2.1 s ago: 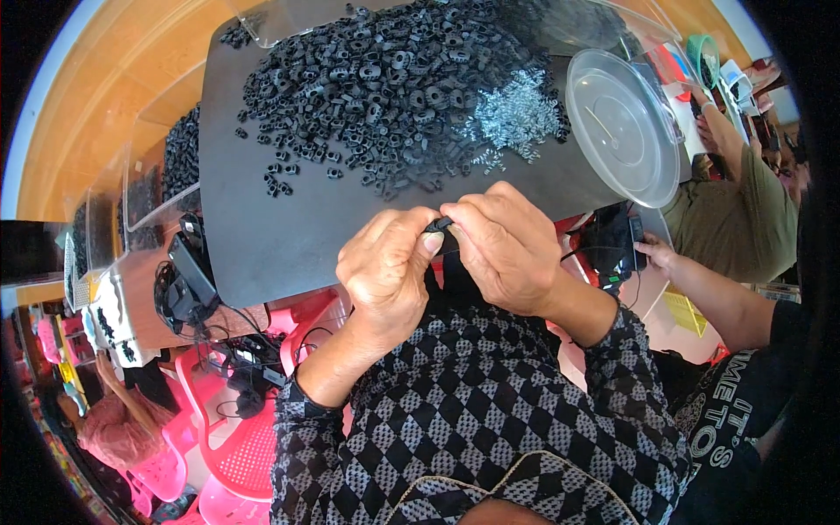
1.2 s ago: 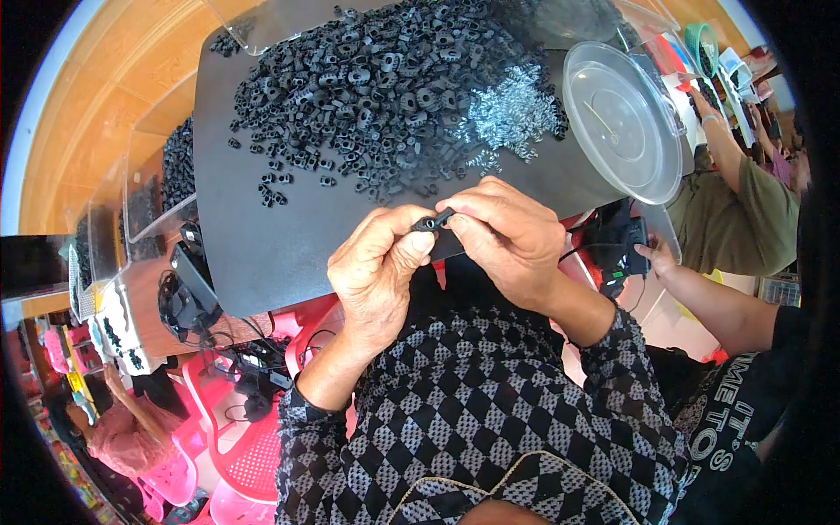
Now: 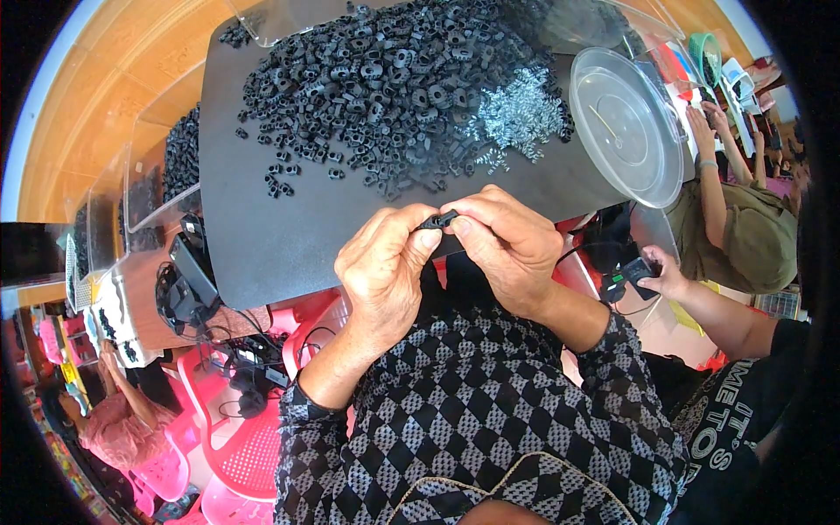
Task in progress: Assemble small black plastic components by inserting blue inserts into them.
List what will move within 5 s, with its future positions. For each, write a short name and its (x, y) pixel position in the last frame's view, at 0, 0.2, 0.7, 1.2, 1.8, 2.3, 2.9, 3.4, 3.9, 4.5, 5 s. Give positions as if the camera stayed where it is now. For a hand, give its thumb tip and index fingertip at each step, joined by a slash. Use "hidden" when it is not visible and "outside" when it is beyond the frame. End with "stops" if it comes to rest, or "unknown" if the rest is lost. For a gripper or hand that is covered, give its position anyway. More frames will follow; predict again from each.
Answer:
left hand: (442, 227)/(433, 211) (443, 228)/(431, 214) (440, 232)/(434, 219) (444, 227)/(433, 213) (442, 230)/(438, 215) (429, 221)/(422, 209) (436, 219)/(445, 202) (437, 210)/(446, 201) (359, 199)/(345, 166) (392, 226)/(390, 214) (392, 220)/(383, 203)
right hand: (458, 222)/(453, 207) (458, 219)/(453, 203) (459, 225)/(454, 214) (457, 220)/(454, 206) (459, 225)/(458, 208) (441, 244)/(438, 193) (447, 221)/(456, 175) (447, 219)/(457, 181) outside (518, 171)/(515, 160) (432, 233)/(439, 215)

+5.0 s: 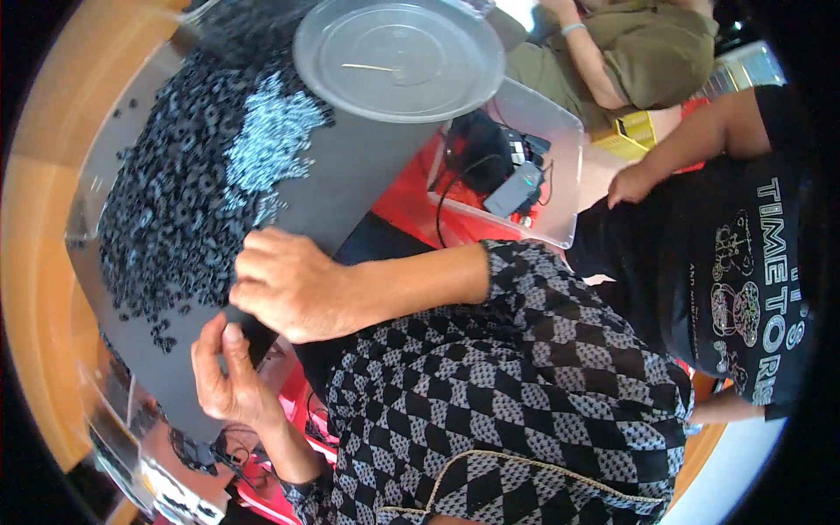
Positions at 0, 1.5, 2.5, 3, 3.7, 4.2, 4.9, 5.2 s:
black plastic cord lock housing: hidden hidden hidden (172, 223) (236, 282) (246, 304) (251, 319) (237, 328)
small blue metal spring: hidden hidden (269, 239) (258, 225) (224, 283) (244, 302) (241, 319) (240, 325)
left hand: (228, 328)/(215, 318) (243, 304)/(231, 298) (172, 234)/(173, 207) (176, 234)/(165, 219) (243, 294)/(228, 280) (255, 309)/(239, 300) (257, 324)/(245, 312) (241, 336)/(231, 321)
right hand: (257, 318)/(248, 302) (286, 212)/(283, 208) (283, 233)/(275, 226) (273, 224)/(266, 215) (242, 274)/(226, 270) (255, 289)/(240, 283) (278, 297)/(249, 289) (267, 216)/(243, 212)

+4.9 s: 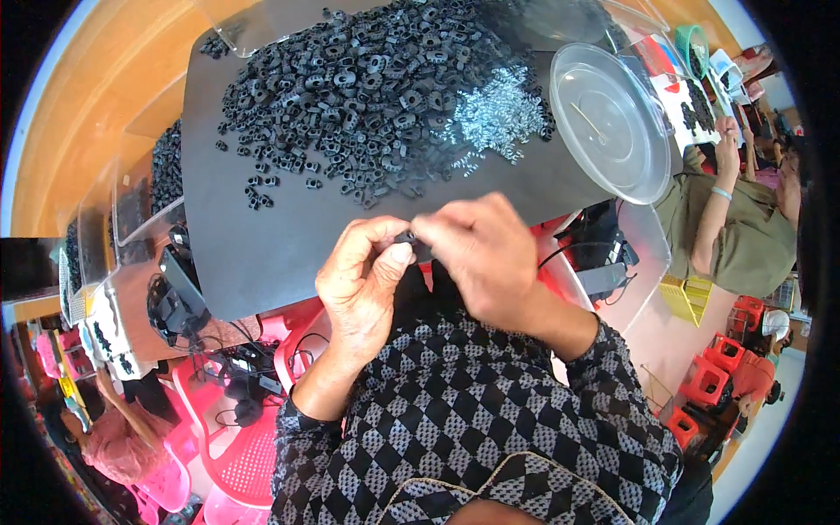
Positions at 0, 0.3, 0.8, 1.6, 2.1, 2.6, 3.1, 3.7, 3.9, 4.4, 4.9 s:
black plastic cord lock housing: (404, 238) (388, 237) (391, 235) (386, 237) (387, 238) (366, 226) (381, 226) (398, 226) (404, 226) (423, 230) hidden
small blue metal spring: (404, 231) (393, 235) (397, 233) (391, 236) (391, 236) (365, 223) hidden hidden hidden hidden hidden
small black plastic plunger: hidden hidden hidden (424, 192) (413, 196) hidden hidden hidden (436, 206) (438, 220) hidden
left hand: (409, 246)/(402, 228) (389, 246)/(384, 225) (393, 245)/(386, 227) (385, 247)/(380, 229) (386, 248)/(382, 230) (367, 236)/(361, 215) (357, 224)/(340, 195) (373, 223)/(355, 188) (403, 239)/(395, 210) (423, 241)/(419, 218) (390, 234)/(383, 209)
right hand: (449, 236)/(439, 212) (475, 168)/(467, 149) (426, 146)/(420, 132) (437, 200)/(436, 186) (424, 209)/(425, 195) (408, 232)/(419, 210) (391, 234)/(413, 223) (424, 222)/(442, 217) (449, 212)/(449, 201) (445, 224)/(443, 211) (418, 221)/(435, 220)

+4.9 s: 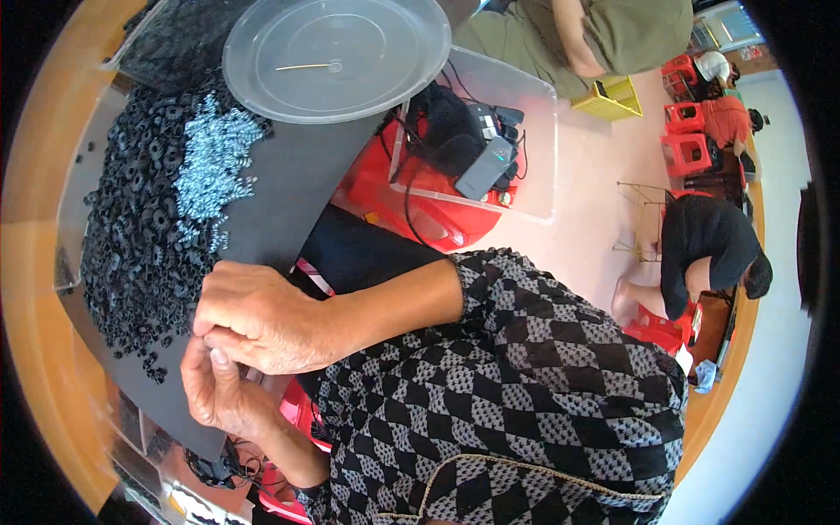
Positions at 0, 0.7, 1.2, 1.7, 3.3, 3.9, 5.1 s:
black plastic cord lock housing: hidden hidden hidden (233, 328) (240, 343) (238, 342) (236, 348)
small black plastic plunger: hidden hidden hidden (230, 317) (242, 331) (238, 335) (236, 340)
left hand: (217, 347)/(202, 330) (213, 350)/(198, 334) (220, 348)/(206, 329) (242, 332)/(228, 318) (247, 339)/(234, 334) (251, 343)/(235, 332) (249, 351)/(235, 339)
right hand: (210, 335)/(213, 328) (212, 336)/(223, 330) (221, 338)/(225, 329) (238, 314)/(222, 307) (251, 327)/(233, 326) (248, 326)/(225, 328) (245, 329)/(222, 335)

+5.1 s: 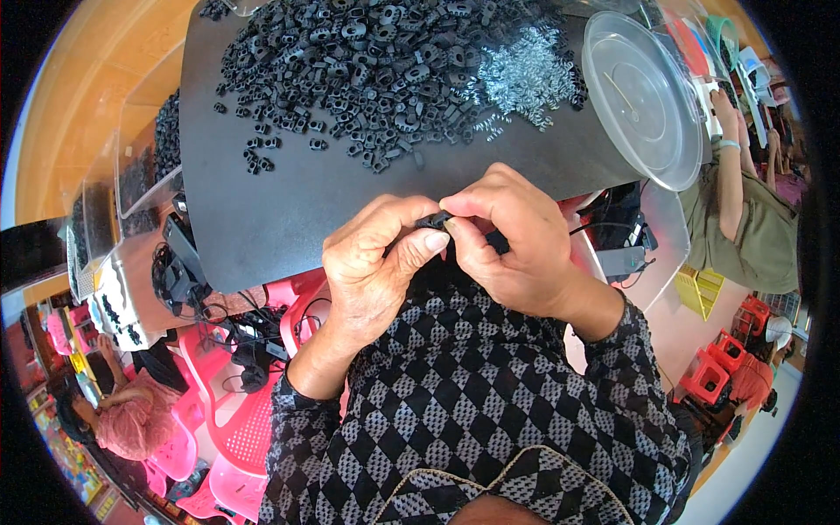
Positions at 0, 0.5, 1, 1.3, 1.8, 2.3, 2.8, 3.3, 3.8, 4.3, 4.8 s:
left hand: (445, 235)/(437, 212) (449, 237)/(435, 213) (443, 235)/(435, 213) (434, 236)/(425, 216) (430, 230)/(411, 211) (422, 228)/(407, 197) (420, 225)/(403, 198) (411, 199)/(405, 172) (436, 215)/(419, 195) (409, 199)/(396, 185) (424, 216)/(416, 190)
right hand: (454, 213)/(452, 200) (447, 221)/(450, 203) (449, 217)/(452, 201) (442, 221)/(449, 208) (422, 226)/(449, 211) (439, 239)/(481, 230) (434, 247)/(474, 232) (469, 240)/(495, 186) (444, 251)/(468, 222) (429, 241)/(451, 213) (445, 245)/(462, 229)

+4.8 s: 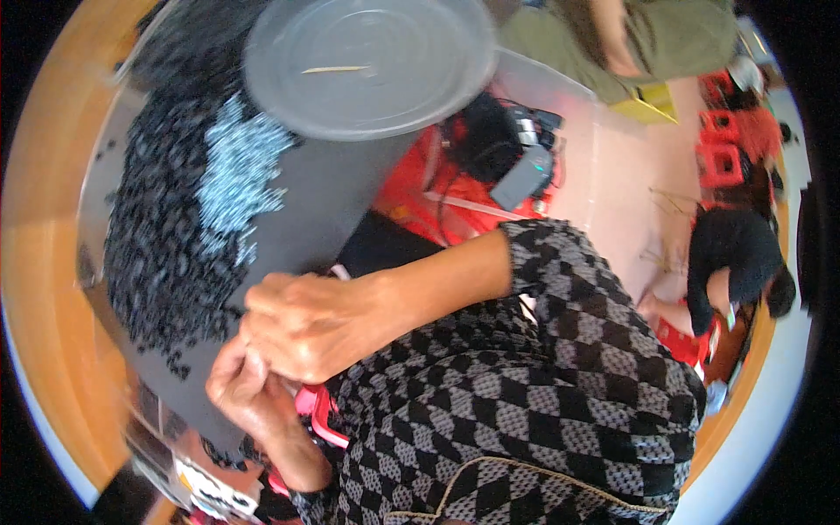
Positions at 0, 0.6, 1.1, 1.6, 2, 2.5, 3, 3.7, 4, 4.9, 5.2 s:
small black plastic plunger: hidden hidden hidden (264, 338) (267, 335) (268, 337) (282, 337) (274, 338) (272, 339) (265, 333) hidden
left hand: (256, 354)/(250, 330) (270, 346)/(267, 327) (279, 352)/(270, 331) (278, 349)/(264, 330) (278, 347)/(261, 329) (275, 347)/(263, 332) (281, 351)/(269, 341) (278, 350)/(264, 342) (276, 349)/(263, 342) (272, 346)/(252, 339) (269, 346)/(250, 339)
right hand: (289, 356)/(290, 337) (293, 348)/(254, 325) (306, 351)/(253, 329) (280, 335)/(253, 332) (281, 335)/(266, 330) (281, 339)/(270, 334) (294, 338)/(289, 334) (293, 333)/(276, 336) (290, 337)/(280, 338) (284, 335)/(274, 333) (284, 338)/(266, 338)

